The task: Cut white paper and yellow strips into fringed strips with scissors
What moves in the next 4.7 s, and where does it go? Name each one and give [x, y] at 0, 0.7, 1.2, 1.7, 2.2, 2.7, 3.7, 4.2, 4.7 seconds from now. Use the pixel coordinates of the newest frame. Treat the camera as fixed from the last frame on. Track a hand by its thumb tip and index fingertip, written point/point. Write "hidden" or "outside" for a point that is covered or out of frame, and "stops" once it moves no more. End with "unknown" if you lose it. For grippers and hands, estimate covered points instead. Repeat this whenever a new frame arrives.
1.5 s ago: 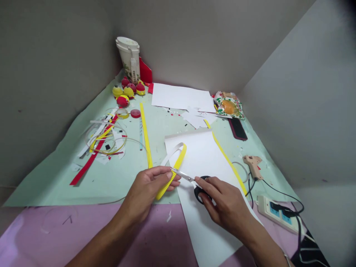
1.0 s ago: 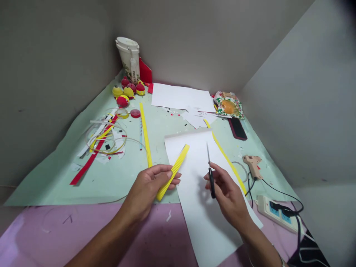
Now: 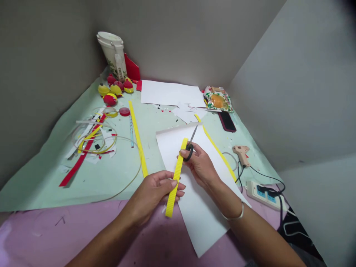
black-handled scissors: [190, 144] [188, 133] [179, 145] [177, 145] [176, 147] [175, 147] [174, 149] [171, 152] [170, 153]
yellow fringed paper strip: [178, 169] [180, 184] [177, 186] [172, 175] [171, 175] [171, 175] [159, 176] [154, 178] [156, 178]
left hand: [182, 181]/[178, 179] [188, 206]/[187, 204] [174, 139]/[175, 143] [163, 134]/[165, 133] [162, 135]/[162, 134] [162, 134]/[163, 134] [158, 130]/[159, 133] [161, 131]/[162, 134] [161, 132]/[160, 137]
right hand: [182, 151]/[185, 144] [179, 142]/[184, 132] [169, 157]/[175, 143] [172, 150]/[173, 143] [172, 150]/[172, 144] [171, 151]/[170, 145] [179, 150]/[168, 151] [173, 156]/[163, 154] [174, 156]/[164, 155]

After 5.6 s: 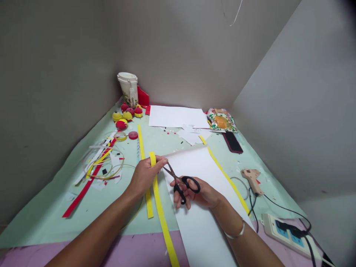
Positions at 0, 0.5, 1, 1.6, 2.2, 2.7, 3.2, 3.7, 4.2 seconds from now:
black-handled scissors: [177, 179] [185, 176] [184, 172] [175, 210] [197, 206] [199, 205] [202, 208] [202, 208] [194, 215]
yellow fringed paper strip: [160, 209] [155, 209] [156, 212] [171, 205] [187, 206] [192, 208] [192, 213] [185, 201] [180, 199]
left hand: [167, 160]/[166, 165] [156, 155]/[154, 160] [150, 154]/[155, 152] [154, 148]/[162, 138] [172, 147]/[179, 143] [169, 167]/[166, 159] [194, 202]/[193, 208] [184, 187]/[184, 191] [183, 193]/[182, 192]
right hand: [189, 181]/[171, 187] [199, 174]/[178, 182] [190, 175]/[177, 175] [171, 229]/[172, 201] [194, 225]/[194, 201] [197, 221]/[198, 200] [199, 226]/[200, 202] [205, 214]/[196, 205] [198, 225]/[189, 214]

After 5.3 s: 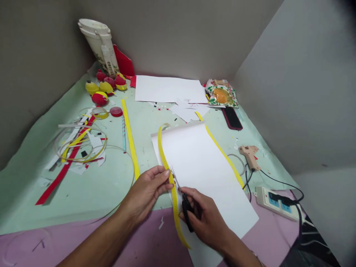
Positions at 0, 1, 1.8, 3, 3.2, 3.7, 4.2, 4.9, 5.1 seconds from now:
yellow fringed paper strip: [172, 183] [171, 181] [175, 186] [175, 186] [175, 186] [174, 184] [176, 188] [170, 184] [172, 190]
right hand: [186, 213]/[178, 192] [185, 209]/[179, 192] [187, 214]/[180, 193] [188, 213]/[180, 192] [187, 213]/[179, 193] [183, 201]/[179, 190] [173, 222]/[176, 197] [186, 204]/[180, 187] [182, 218]/[175, 196]

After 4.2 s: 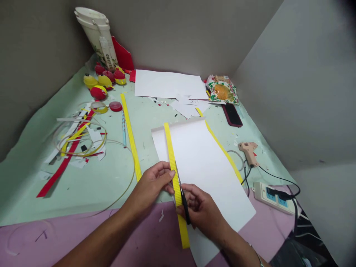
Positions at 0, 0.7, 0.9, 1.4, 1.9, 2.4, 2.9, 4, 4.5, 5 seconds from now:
black-handled scissors: [182, 194] [185, 188] [181, 195] [182, 193] [182, 193] [182, 192] [182, 190] [181, 191] [192, 178] [194, 158]
yellow fringed paper strip: [176, 182] [170, 178] [172, 184] [173, 181] [175, 182] [174, 180] [172, 178] [173, 180] [171, 183] [169, 178]
left hand: [177, 171]/[177, 173] [174, 169]/[173, 170] [172, 166]/[173, 166] [174, 165]/[172, 167] [175, 166]/[174, 169] [174, 166]/[173, 171] [173, 166]/[172, 171] [174, 168]/[172, 169] [172, 168]/[170, 167] [170, 165]/[168, 155]
right hand: [173, 214]/[175, 191] [186, 198]/[179, 181] [182, 210]/[175, 190] [187, 209]/[178, 191] [186, 207]/[178, 189] [185, 206]/[177, 190] [182, 204]/[177, 190] [182, 203]/[175, 189] [189, 189]/[190, 175] [197, 173]/[192, 155]

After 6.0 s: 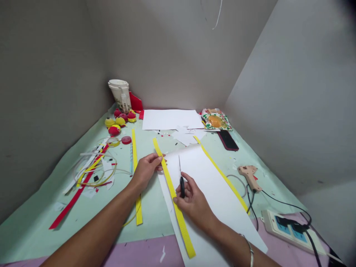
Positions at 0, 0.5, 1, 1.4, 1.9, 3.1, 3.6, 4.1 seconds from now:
yellow fringed paper strip: [172, 193] [172, 193] [172, 199] [171, 196] [175, 201] [171, 189] stops
left hand: [166, 156]/[165, 156] [165, 157]/[165, 154] [167, 161]/[167, 155] [166, 158]/[166, 155] [174, 166]/[173, 162] [173, 170]/[172, 173] stops
right hand: [175, 198]/[180, 174] [177, 197]/[181, 175] [184, 189]/[186, 174] [185, 189]/[184, 182] [169, 184]/[170, 186] [226, 135]/[230, 133] [226, 135]/[230, 133] unknown

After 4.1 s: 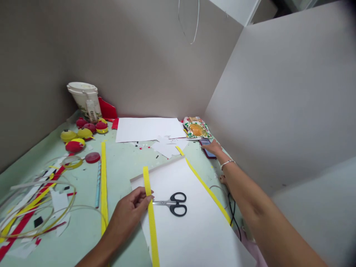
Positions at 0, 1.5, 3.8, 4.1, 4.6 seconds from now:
yellow fringed paper strip: [152, 219] [166, 244] [166, 236] [165, 237] [211, 195]
left hand: [153, 195]/[152, 198] [170, 230]/[171, 231] unknown

